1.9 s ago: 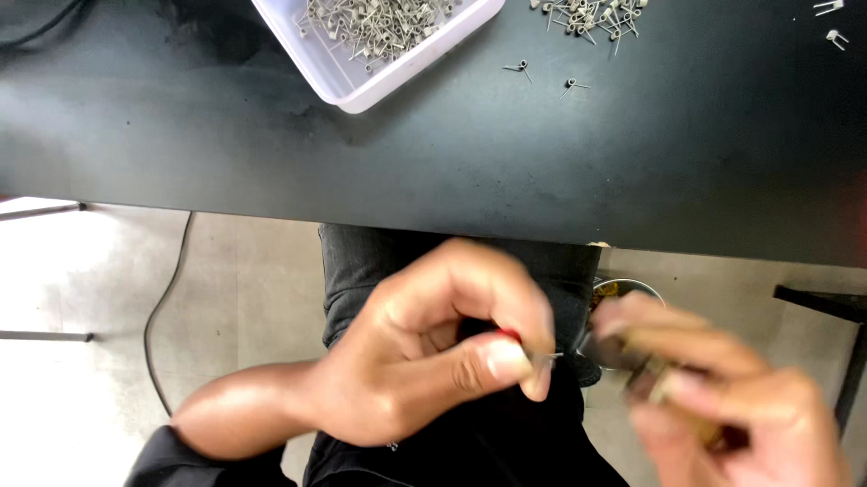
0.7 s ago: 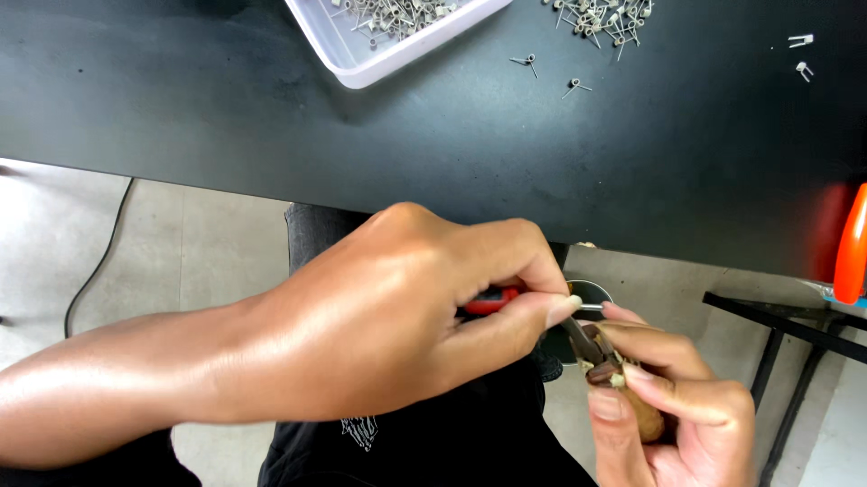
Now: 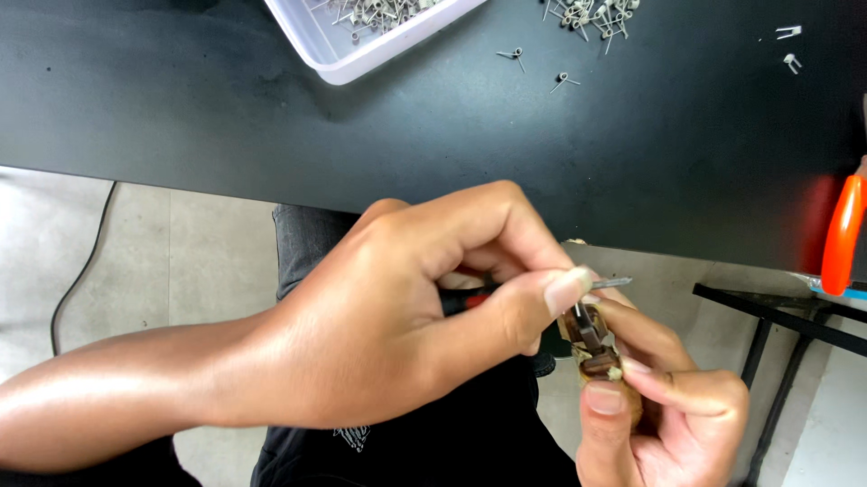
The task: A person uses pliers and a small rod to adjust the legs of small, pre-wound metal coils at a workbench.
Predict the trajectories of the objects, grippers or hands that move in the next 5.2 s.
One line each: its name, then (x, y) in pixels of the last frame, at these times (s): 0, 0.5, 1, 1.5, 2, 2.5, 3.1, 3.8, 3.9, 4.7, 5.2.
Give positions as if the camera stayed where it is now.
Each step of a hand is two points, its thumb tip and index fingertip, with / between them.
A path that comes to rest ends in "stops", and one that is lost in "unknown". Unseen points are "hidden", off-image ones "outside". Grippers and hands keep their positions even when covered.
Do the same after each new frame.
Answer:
small red and black screwdriver rod: (481, 298) (482, 312) (451, 370) (478, 351) (480, 354) (493, 366) (476, 364) (507, 313) (521, 291) (648, 180) (647, 181)
pliers with yellowish wrapped handles: (600, 363) (590, 368) (626, 408) (587, 472) (638, 479) (626, 456) (614, 402) (524, 302) stops
orange-handled snips: (852, 210) (852, 210) (852, 210) (852, 210) (852, 210) (852, 210) (852, 210) outside outside (749, 244) (737, 244)
small metal wire coil: (583, 288) (576, 303) (511, 460) (530, 422) (552, 427) (555, 428) (550, 417) (608, 316) (624, 295) (752, 173) (751, 176)
left hand: (575, 292)/(564, 302) (563, 304)/(544, 313) (509, 440)/(550, 390) (504, 454)/(493, 398) (554, 422)/(562, 407) (541, 422)/(571, 424) (529, 421)/(556, 416) (592, 286)/(610, 313) (605, 273)/(632, 290) (703, 145)/(761, 163) (699, 142)/(758, 169)
right hand: (606, 394)/(641, 380) (622, 393)/(645, 369) (678, 393)/(638, 336) (553, 454)/outside (560, 465)/outside (574, 432)/(613, 436) (584, 431)/(582, 384) outside (851, 174)/outside (687, 310)/(718, 221) (683, 310)/(728, 229)

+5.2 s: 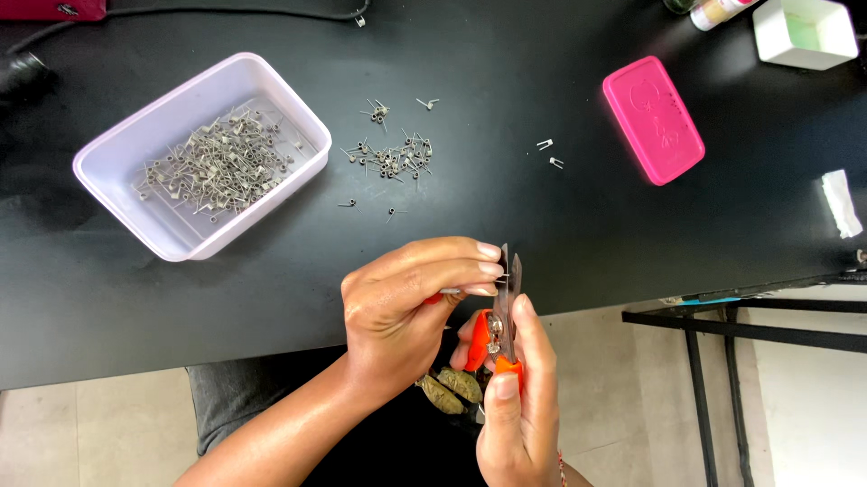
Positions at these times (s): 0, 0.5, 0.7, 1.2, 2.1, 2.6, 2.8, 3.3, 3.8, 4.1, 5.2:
small red and black screwdriver rod: (433, 296) (435, 293) (435, 294) (403, 294) (336, 389) (347, 391) (348, 392) (353, 396) (348, 390) (368, 354) (379, 402)
orange-handled snips: (499, 329) (500, 328) (502, 329) (593, 294) (627, 219) stops
small metal wire coil: (499, 277) (502, 274) (502, 277) (462, 265) (530, 168) stops
small metal wire coil: (392, 211) (392, 211) (392, 211) (392, 211) (392, 211) (392, 211) (392, 211) (392, 211) (396, 211) (447, 334) (474, 363)
left hand: (462, 261)/(493, 276) (459, 260)/(493, 276) (466, 260)/(495, 276) (449, 267)/(454, 265) (381, 347)/(394, 325) (395, 349)/(409, 339) (394, 348)/(405, 341) (399, 351)/(411, 341) (390, 355)/(412, 349) (375, 359)/(376, 351) (410, 398)/(410, 396)
right hand: (502, 381)/(519, 308) (508, 376)/(521, 303) (506, 379)/(517, 303) (599, 330)/(615, 257) (449, 282)/(432, 262) (443, 319)/(432, 289) (462, 298)/(448, 277) (459, 238)/(450, 220) (400, 216)/(392, 218) (447, 336)/(426, 332) (474, 374)/(478, 368)

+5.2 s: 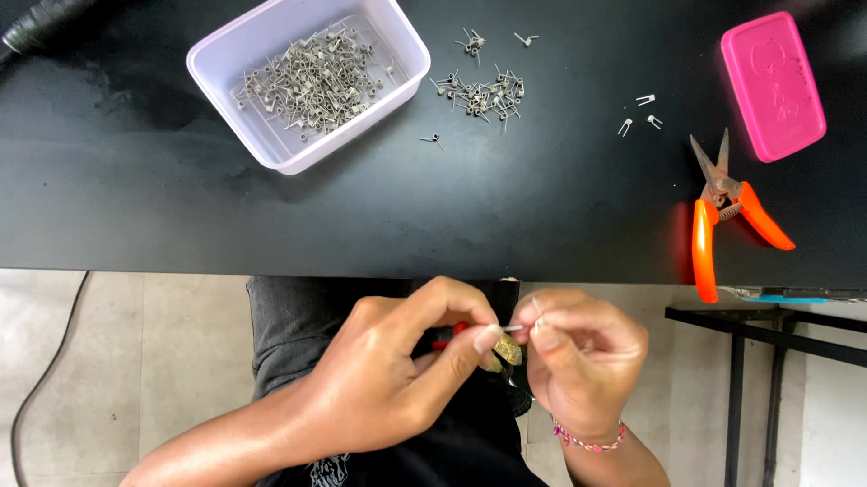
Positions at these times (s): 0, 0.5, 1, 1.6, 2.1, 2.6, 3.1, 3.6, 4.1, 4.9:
small red and black screwdriver rod: (458, 331) (430, 332) (445, 304) (432, 289) (428, 286) (412, 277) (426, 300) (434, 297) (434, 294) (450, 281)
pliers with yellowish wrapped handles: (505, 349) (505, 349) (476, 344) (528, 337) (521, 338) (507, 346) (515, 345) stops
small metal wire coil: (538, 319) (504, 327) (488, 290) (478, 273) (477, 270) (460, 267) (469, 282) (473, 282) (472, 280) (481, 275)
left hand: (492, 332)/(488, 332) (492, 329)/(475, 318) (471, 282)/(474, 312) (459, 280)/(468, 282) (454, 274)/(465, 283) (438, 276)/(443, 245) (441, 291)/(455, 299) (441, 283)/(459, 290) (442, 278)/(463, 286) (454, 291)/(465, 264)
right hand: (544, 326)/(549, 321) (503, 346)/(502, 310) (471, 361)/(473, 319) (529, 354)/(552, 332) (518, 352)/(543, 348) (513, 368)/(539, 360) (518, 363)/(540, 349) (513, 355)/(536, 350) (519, 355)/(536, 347) (511, 360)/(543, 350)

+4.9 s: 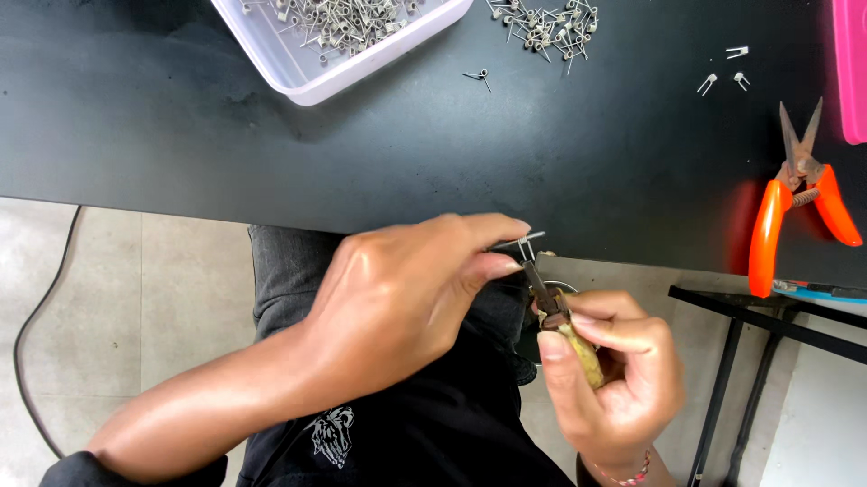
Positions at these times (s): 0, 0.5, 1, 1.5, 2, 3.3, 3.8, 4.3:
small red and black screwdriver rod: (494, 248) (518, 236) (516, 237) (506, 259) (482, 291) (494, 280) (513, 264) (487, 279)
pliers with yellowish wrapped handles: (557, 322) (557, 328) (561, 334) (564, 336) (578, 348) (571, 329) (567, 332) (569, 337)
small metal wire coil: (523, 242) (522, 241) (515, 240) (518, 256) (541, 289) (531, 269) (529, 264) (543, 275)
left hand: (500, 261)/(513, 229) (512, 235)/(515, 218) (467, 221)/(511, 226) (482, 256)/(509, 236) (528, 290)/(524, 269) (504, 267)/(528, 255) (501, 267)/(528, 251) (527, 280)/(532, 252)
right hand: (549, 342)/(586, 333) (552, 347)/(587, 343) (556, 351)/(589, 347) (557, 344)/(586, 339) (574, 366)/(608, 355) (568, 346)/(592, 335) (559, 347)/(589, 336) (568, 355)/(599, 345)

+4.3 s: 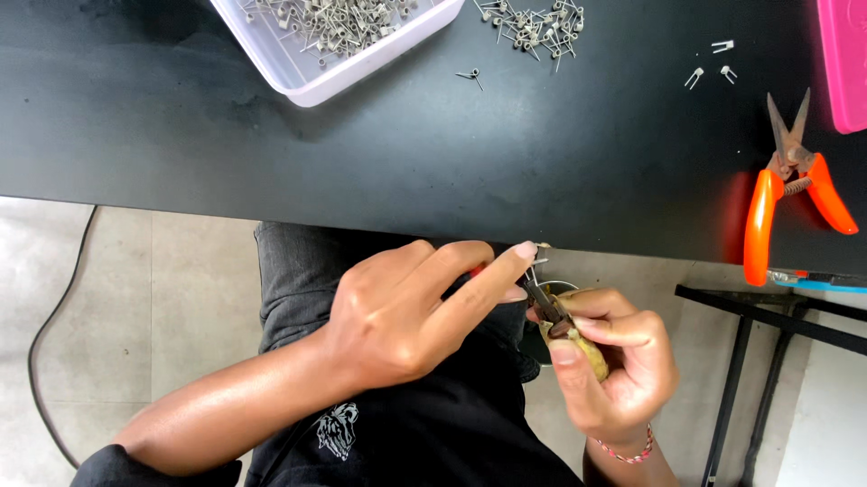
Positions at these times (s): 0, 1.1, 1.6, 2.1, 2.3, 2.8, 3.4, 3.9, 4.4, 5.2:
small red and black screwdriver rod: (477, 272) (464, 278) (464, 320) (481, 350) (479, 350) (474, 357) (481, 368) (420, 318) (446, 298) (451, 299)
pliers with yellowish wrapped handles: (561, 329) (561, 342) (573, 349) (541, 380) (533, 378) (552, 370) (566, 349) (560, 375) (550, 366) (554, 358)
small metal wire coil: (530, 266) (525, 269) (529, 315) (499, 389) (499, 382) (487, 360) (497, 374) (513, 326) (516, 292) (530, 287)
left hand: (515, 272)/(518, 245) (508, 270)/(510, 267) (510, 328)/(516, 310) (491, 380)/(481, 370) (479, 357)/(472, 362) (456, 338)/(465, 350) (484, 346)/(494, 331) (502, 325)/(488, 344) (503, 298)/(492, 309) (518, 295)/(510, 304)
right hand: (559, 345)/(590, 335) (561, 358)/(587, 348) (582, 370)/(595, 351) (547, 409)/(534, 353) (534, 396)/(515, 333) (556, 387)/(571, 365) (581, 363)/(592, 355) (574, 397)/(588, 379) (559, 384)/(588, 369) (561, 383)/(591, 370)

